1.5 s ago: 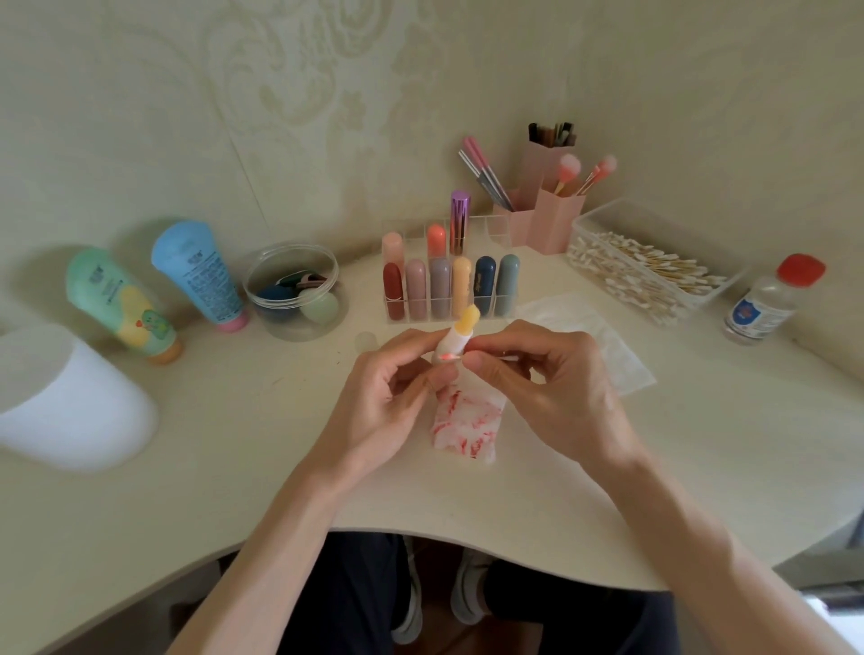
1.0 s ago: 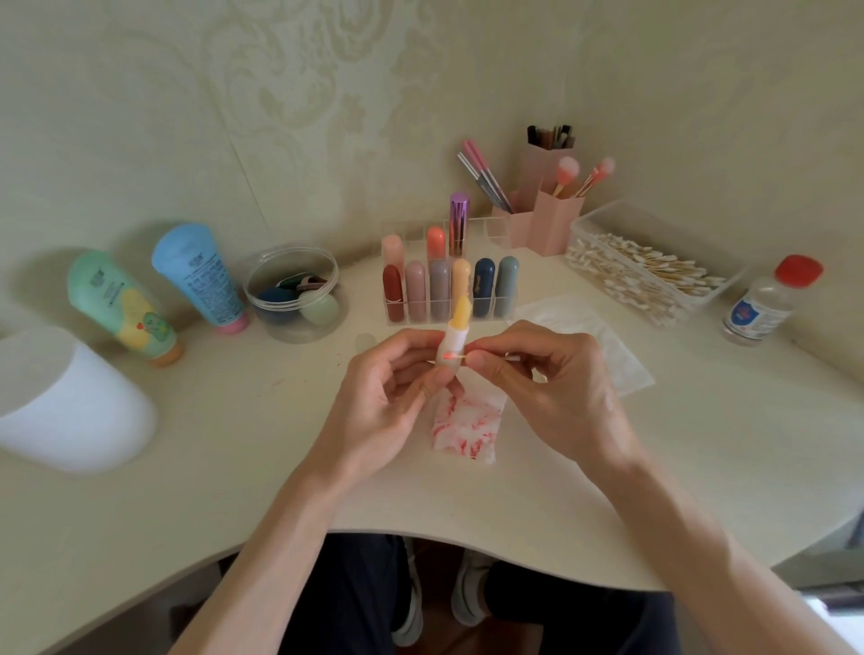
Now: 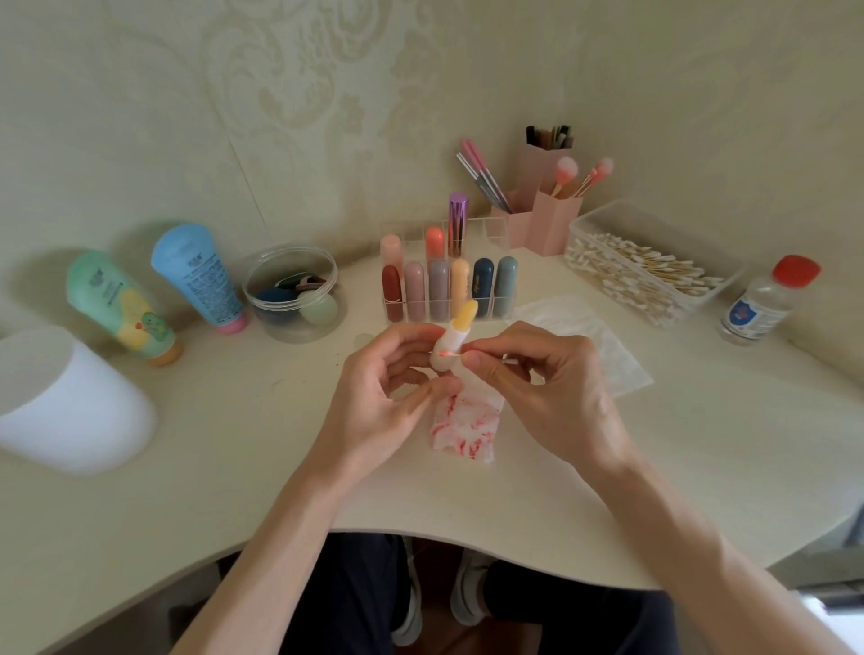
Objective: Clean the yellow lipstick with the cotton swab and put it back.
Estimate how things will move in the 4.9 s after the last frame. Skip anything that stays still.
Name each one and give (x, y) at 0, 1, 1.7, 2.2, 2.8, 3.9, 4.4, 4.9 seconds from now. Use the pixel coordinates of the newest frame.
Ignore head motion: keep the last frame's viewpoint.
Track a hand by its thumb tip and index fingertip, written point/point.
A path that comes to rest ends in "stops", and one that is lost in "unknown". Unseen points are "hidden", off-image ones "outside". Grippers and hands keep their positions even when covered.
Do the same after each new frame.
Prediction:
left hand: (462, 383)/(449, 337) (452, 374)/(448, 340) (451, 375)/(439, 339) (455, 377)/(453, 345) (461, 386)/(450, 341) (447, 371)/(455, 344) (459, 387)/(448, 345) (442, 366)/(455, 348)

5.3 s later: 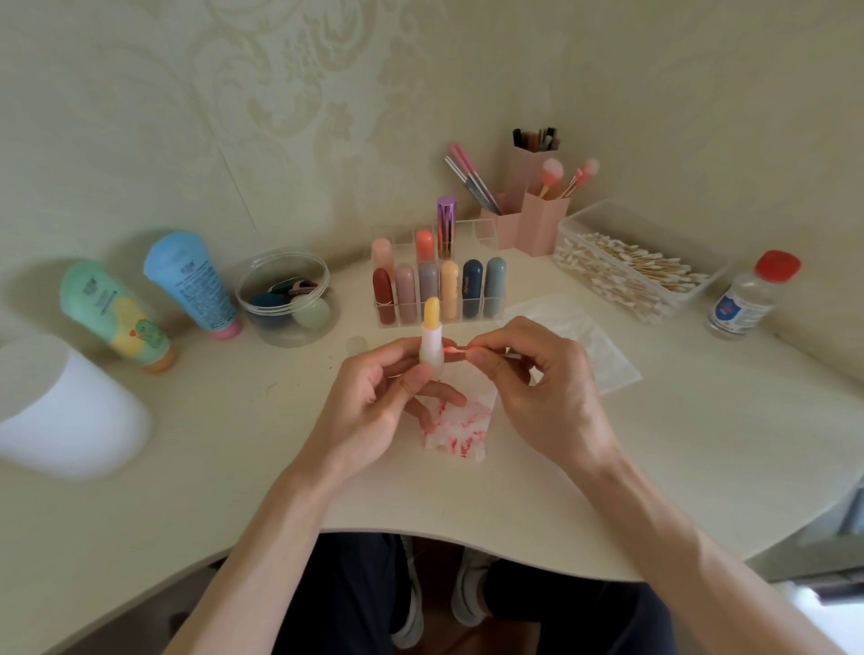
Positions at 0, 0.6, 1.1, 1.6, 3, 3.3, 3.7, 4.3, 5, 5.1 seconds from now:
yellow lipstick in white tube: (431, 339) (430, 337) (459, 311) (460, 324) (459, 359) (462, 354) (465, 342) (469, 333) (445, 355) (446, 355)
translucent white lipstick cap: (356, 346) (356, 346) (356, 346) (356, 346) (356, 346) (356, 346) (365, 341) (378, 333) (414, 353) (415, 352)
red-stained cotton swab: (481, 351) (549, 330) hidden hidden hidden hidden hidden hidden (560, 337) (560, 337)
left hand: (431, 367)/(448, 350) (437, 367)/(435, 336) (469, 348)/(461, 320) (467, 347)/(442, 305) (445, 343)/(425, 373) (443, 332)/(427, 363) (382, 362)/(369, 331) (387, 331)/(383, 326) (425, 360)/(419, 339) (428, 362)/(422, 339)
right hand: (476, 354)/(469, 355) (543, 328)/(546, 323) (521, 343)/(513, 327) (474, 359)/(475, 339) (472, 366)/(489, 360) (480, 357)/(492, 356) (487, 352)/(496, 345) (479, 351)/(493, 328) (458, 364)/(457, 333) (455, 365)/(457, 334)

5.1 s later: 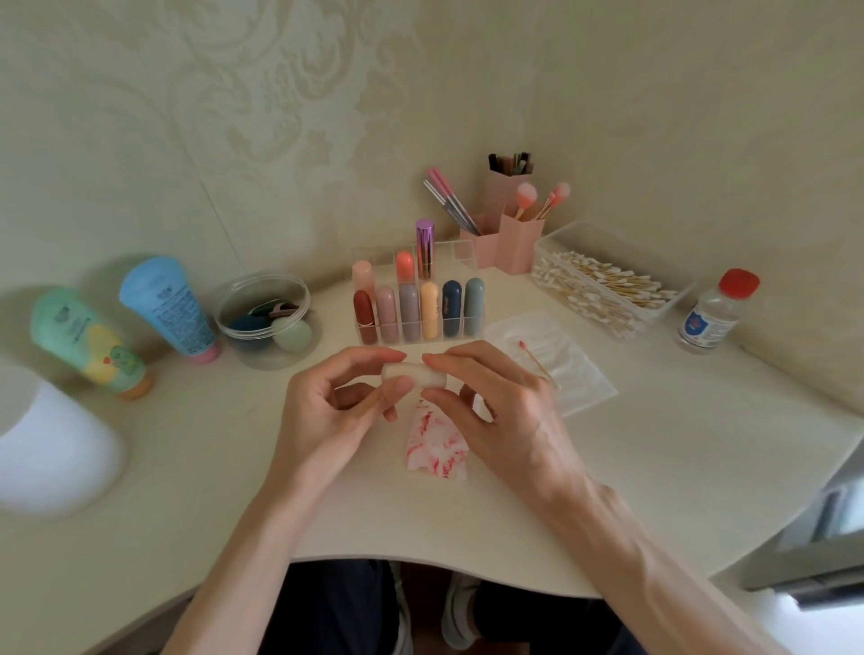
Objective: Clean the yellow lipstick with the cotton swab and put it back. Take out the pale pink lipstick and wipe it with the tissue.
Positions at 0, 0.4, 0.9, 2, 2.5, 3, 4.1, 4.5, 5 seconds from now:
yellow lipstick in white tube: (427, 375) (425, 344) (382, 264) (384, 281) stops
translucent white lipstick cap: (396, 374) (393, 335) (373, 244) (383, 268) stops
pale pink lipstick: (406, 280) (406, 280) (406, 280) (398, 242) (442, 371) (447, 365) (420, 370) (409, 372) (390, 368)
coral lipstick cap: (405, 263) (405, 263) (405, 263) (378, 219) (411, 355) (338, 365) stops
left hand: (409, 384)/(402, 361) (405, 348)/(389, 301) (382, 255)/(382, 231) (390, 231)/(381, 219) (409, 357)/(404, 342) (349, 380)/(348, 355) (409, 380)/(408, 362) (406, 380)/(415, 359) (420, 392)/(424, 372)
right hand: (436, 385)/(437, 355) (428, 391)/(445, 325) (469, 355)/(470, 326) (468, 355)/(472, 324) (435, 384)/(447, 365) (442, 380)/(456, 359) (432, 394)/(433, 370) (451, 363)/(429, 421) (462, 350)/(427, 397)

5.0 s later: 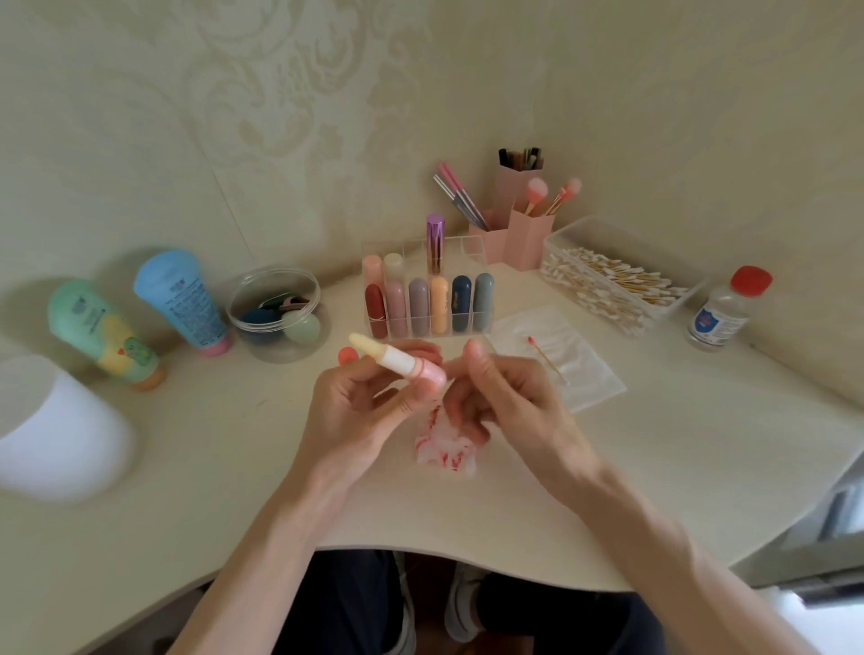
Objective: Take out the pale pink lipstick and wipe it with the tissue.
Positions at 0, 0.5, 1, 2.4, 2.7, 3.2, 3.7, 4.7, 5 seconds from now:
pale pink lipstick: (401, 362) (373, 329) (425, 345) (436, 347) (443, 340) (448, 338) stops
red-stained tissue: (445, 436) (445, 436) (449, 418) (453, 418) (455, 411) (456, 413) (453, 405) (454, 409) (457, 401)
left hand: (431, 385)/(435, 366) (394, 349)/(401, 360) (422, 372)/(429, 369) (431, 393)/(432, 386) (427, 382)/(442, 378) (437, 388)/(445, 379) (435, 386)/(436, 376) (439, 389)/(433, 381) (437, 384)/(435, 372)
right hand: (473, 344)/(437, 391) (456, 400)/(479, 370) (464, 374)/(459, 365) (441, 360)/(424, 365) (445, 357)/(427, 364) (451, 358)/(434, 371) (451, 358)/(433, 367) (449, 357)/(436, 373) (450, 360)/(438, 358)

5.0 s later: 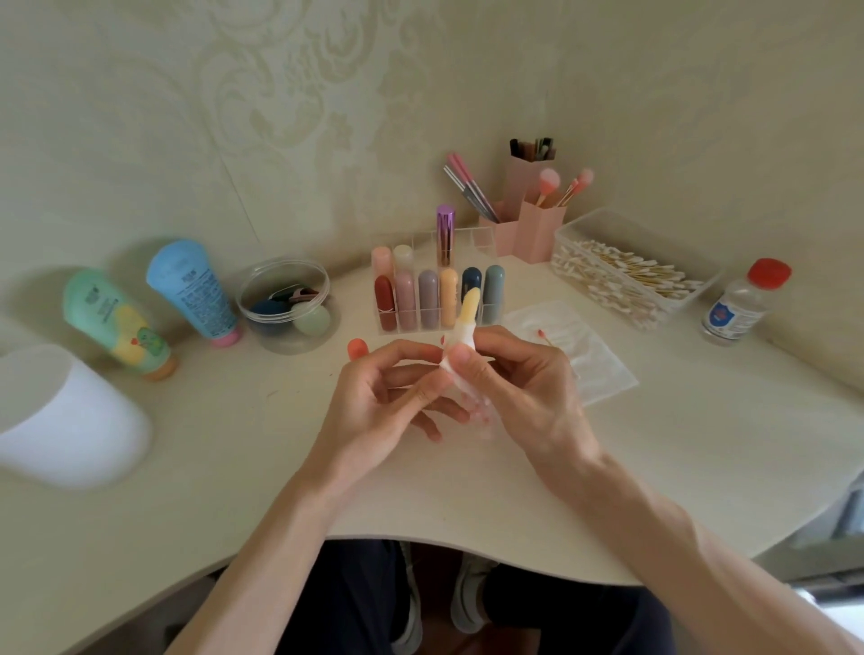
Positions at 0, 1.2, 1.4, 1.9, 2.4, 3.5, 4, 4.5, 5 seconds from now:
pale pink lipstick: (462, 331) (454, 339) (465, 330) (462, 333) (461, 333) (456, 340) (455, 341) (418, 331) (435, 353)
red-stained tissue: (467, 393) (470, 411) (467, 395) (470, 397) (468, 396) (461, 407) (465, 411) (496, 395) (500, 395)
left hand: (447, 375)/(445, 364) (453, 389)/(431, 381) (441, 367)/(448, 360) (450, 375)/(457, 365) (450, 379)/(457, 367) (451, 387)/(436, 377) (456, 391)/(434, 383) (437, 364)/(434, 344) (449, 376)/(439, 367)
right hand: (460, 351)/(448, 349) (455, 353)/(444, 357) (465, 349)/(450, 347) (463, 348)/(451, 347) (463, 349)/(452, 351) (454, 353)/(443, 358) (452, 360)/(444, 360) (485, 348)/(481, 345) (486, 345)/(490, 327)

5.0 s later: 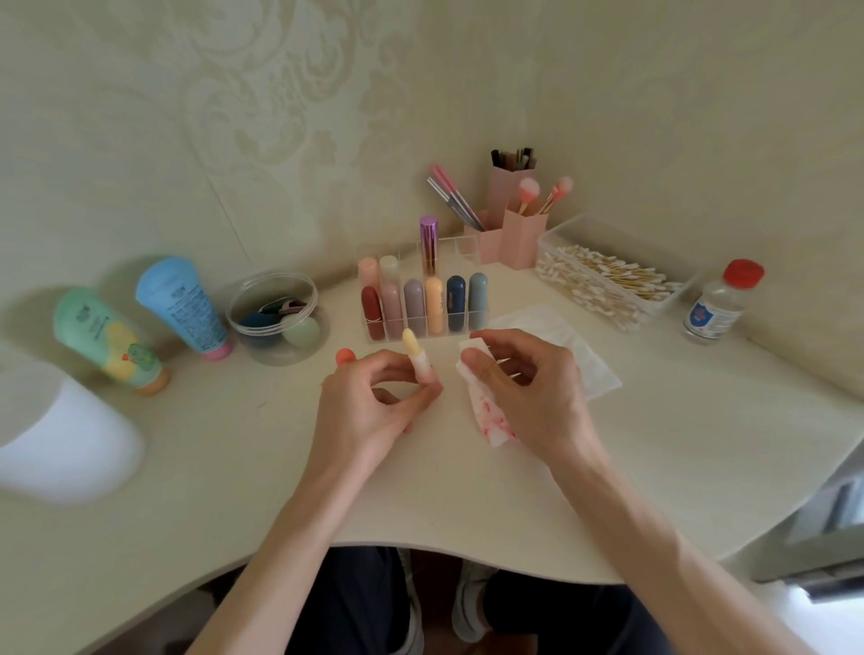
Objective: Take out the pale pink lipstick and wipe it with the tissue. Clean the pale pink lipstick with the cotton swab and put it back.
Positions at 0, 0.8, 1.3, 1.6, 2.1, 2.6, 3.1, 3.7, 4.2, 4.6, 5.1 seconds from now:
coral lipstick cap: (346, 357) (346, 357) (346, 357) (346, 357) (366, 390) (373, 393) (371, 387) (385, 400) (398, 391) stops
red-stained tissue: (485, 400) (486, 400) (482, 410) (477, 419) (439, 446) (420, 442) (434, 432) (426, 456) (437, 450) stops
left hand: (435, 382)/(425, 374) (443, 373)/(432, 366) (442, 373)/(413, 354) (365, 361)/(349, 329) (376, 392)/(374, 389) (384, 398)/(378, 388) (383, 395)/(372, 384) (404, 407)/(389, 401) (399, 406)/(399, 378) (395, 391)/(407, 384) (402, 393)/(407, 377)
right hand: (470, 351)/(474, 334) (471, 351)/(471, 352) (470, 360)/(465, 369) (459, 374)/(454, 379) (420, 414)/(413, 395) (420, 405)/(408, 376) (428, 399)/(424, 368) (413, 410)/(414, 393) (421, 406)/(418, 393) stops

